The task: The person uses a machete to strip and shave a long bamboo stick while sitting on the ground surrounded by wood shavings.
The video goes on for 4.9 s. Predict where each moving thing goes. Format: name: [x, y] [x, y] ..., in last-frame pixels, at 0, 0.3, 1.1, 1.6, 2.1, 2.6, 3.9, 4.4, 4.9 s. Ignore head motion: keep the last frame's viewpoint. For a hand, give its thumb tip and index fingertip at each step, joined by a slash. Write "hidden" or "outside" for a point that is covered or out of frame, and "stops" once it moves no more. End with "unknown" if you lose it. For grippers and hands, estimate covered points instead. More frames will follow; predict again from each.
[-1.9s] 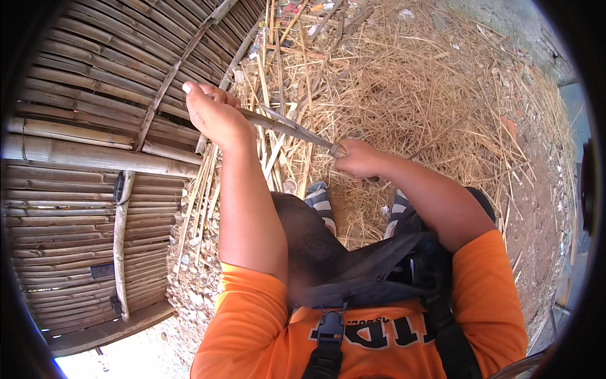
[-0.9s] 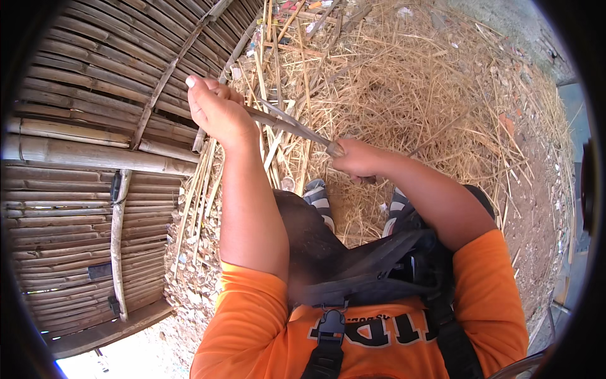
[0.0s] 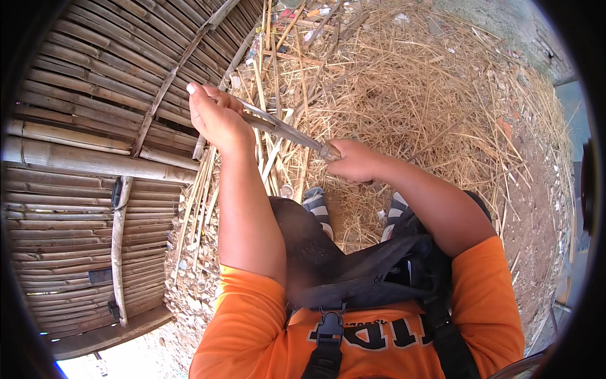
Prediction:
machete: [292, 131] [315, 145] [392, 58] [469, 57] [485, 41] [446, 17] [300, 138] [320, 95] [325, 91]
flat bamboo strip: [273, 128] [273, 133] [293, 127] [335, 81] [403, 75] [358, 43] [274, 162] [279, 171] [281, 179]
left hand: [186, 87]/[213, 96] [177, 92]/[202, 96] [114, 335]/[142, 287] [238, 103]/[221, 88] [342, 131]/[322, 110] [290, 115]/[277, 122] [251, 274]/[252, 281] [255, 280]/[255, 287] [259, 283]/[253, 285]
right hand: [331, 169]/[329, 162] [341, 173]/[341, 168] [367, 82]/[374, 89] [426, 58]/[435, 61] [428, 51]/[443, 55] [421, 47]/[428, 51] [357, 140]/[354, 138] [372, 119]/[371, 113] [373, 122]/[369, 119]

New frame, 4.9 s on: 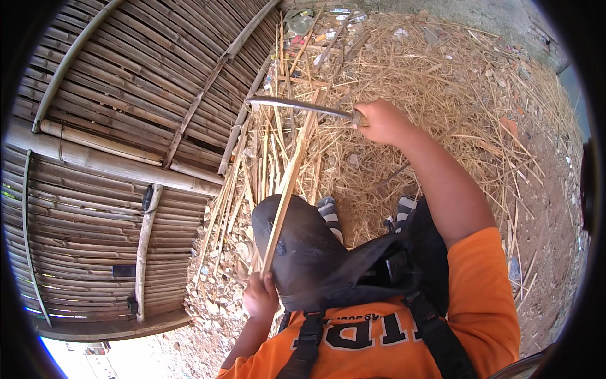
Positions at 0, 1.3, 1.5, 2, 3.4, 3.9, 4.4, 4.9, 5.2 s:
machete: [317, 108] [300, 133] [296, 193] [294, 191] [319, 75] [310, 107] [294, 154] [293, 159] [294, 140]
flat bamboo strip: [289, 185] [286, 174] [286, 180] [287, 178] [286, 176] [284, 177] [283, 179] [284, 178] [280, 175]
right hand: [360, 130]/[356, 128] [343, 144]/[344, 139] [333, 164]/[333, 163] [336, 163]/[334, 165] [351, 113]/[356, 107] [359, 125]/[358, 118] [346, 154]/[341, 147] [345, 156]/[340, 148] [346, 147]/[341, 137]

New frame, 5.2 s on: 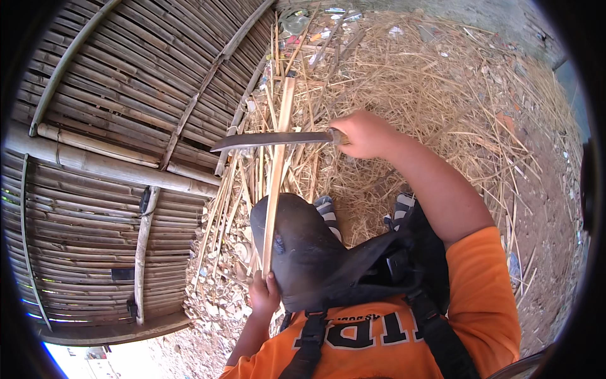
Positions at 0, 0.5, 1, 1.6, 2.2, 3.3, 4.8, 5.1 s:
machete: [292, 138] [301, 132] [289, 166] [293, 172] [310, 101] [308, 112] [291, 174] [305, 113]
right hand: [344, 145]/[339, 135] [352, 136]/[347, 129] [342, 156]/[335, 150] [345, 156]/[339, 150] [357, 119]/[352, 114] [360, 124]/[355, 122] [343, 156]/[337, 154] [353, 128]/[352, 124]

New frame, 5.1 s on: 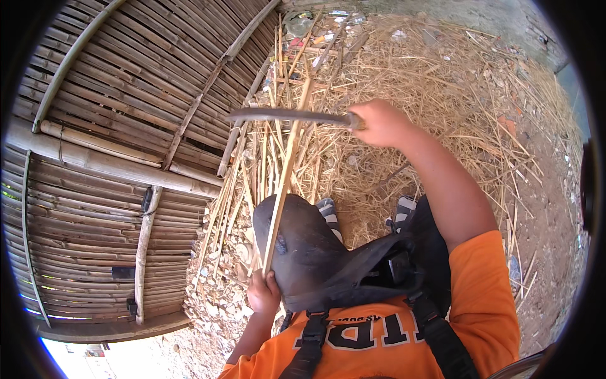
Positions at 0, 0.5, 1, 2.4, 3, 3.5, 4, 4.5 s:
machete: [308, 117] [314, 112] [293, 167] [315, 113] [308, 131] [299, 138] [303, 134] [320, 104]
right hand: [355, 131]/[354, 128] [358, 131]/[356, 126] [344, 153]/[336, 153] [366, 124]/[362, 123] [361, 137]/[354, 131] [352, 145]/[344, 137] [357, 139]/[351, 134] [360, 130]/[359, 129]

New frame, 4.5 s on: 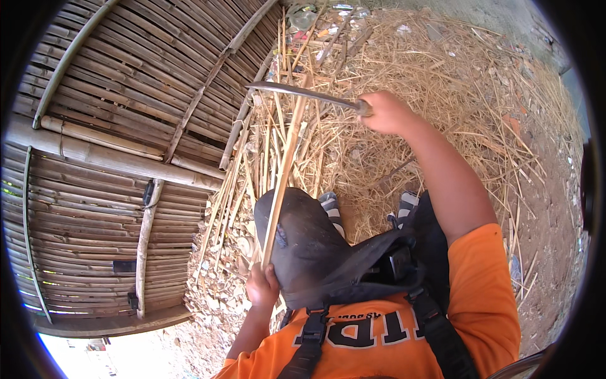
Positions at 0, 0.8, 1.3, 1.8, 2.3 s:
machete: [322, 97] [316, 155] [358, 63] [405, 101] [416, 106]
flat bamboo strip: [284, 171] [288, 169] [221, 213] [253, 220] [253, 217]
left hand: [269, 267]/[264, 268] [270, 268]/[264, 267] [244, 277]/[248, 285] [273, 280]/[272, 284] [255, 233]/[236, 227]
right hand: [363, 124]/[362, 123] [362, 147]/[356, 146] [396, 94]/[400, 82] [427, 131]/[433, 122] [434, 135]/[439, 127]

